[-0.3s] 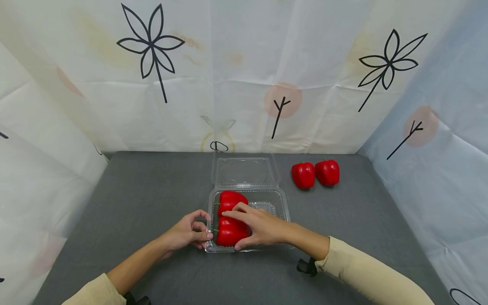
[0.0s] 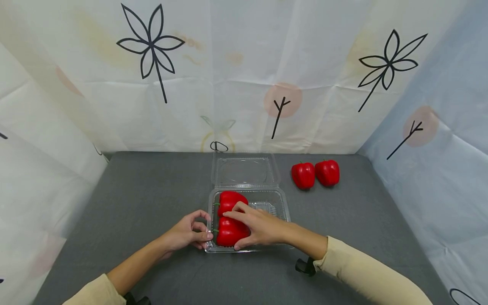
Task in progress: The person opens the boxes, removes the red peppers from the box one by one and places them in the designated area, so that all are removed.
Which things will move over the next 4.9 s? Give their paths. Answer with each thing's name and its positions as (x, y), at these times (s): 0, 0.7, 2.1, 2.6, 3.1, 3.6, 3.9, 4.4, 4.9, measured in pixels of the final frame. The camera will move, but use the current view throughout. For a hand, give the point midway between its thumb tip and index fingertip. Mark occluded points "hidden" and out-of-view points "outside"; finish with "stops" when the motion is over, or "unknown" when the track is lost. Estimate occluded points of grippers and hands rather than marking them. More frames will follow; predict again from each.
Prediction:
red bell pepper: (233, 231) (233, 232) (237, 230) (253, 226) (274, 214) (295, 205) (310, 200) (327, 196) (333, 198)
right hand: (227, 233) (226, 233) (235, 228) (250, 225) (272, 213) (296, 204) (312, 199) (329, 194) (335, 195)

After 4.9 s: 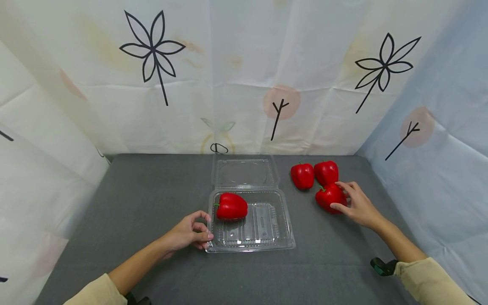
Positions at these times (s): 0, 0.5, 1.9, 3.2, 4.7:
right hand: (334, 195) (335, 194) (328, 187) (252, 207) (228, 212)

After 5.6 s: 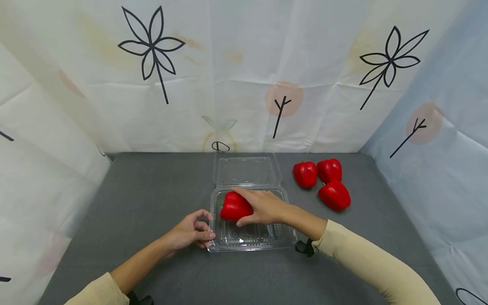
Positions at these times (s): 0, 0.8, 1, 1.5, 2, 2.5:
red bell pepper: (237, 207) (267, 189) (276, 183) (295, 184) (305, 187) (306, 194)
right hand: (232, 207) (266, 189) (275, 184) (294, 185) (305, 187) (305, 194)

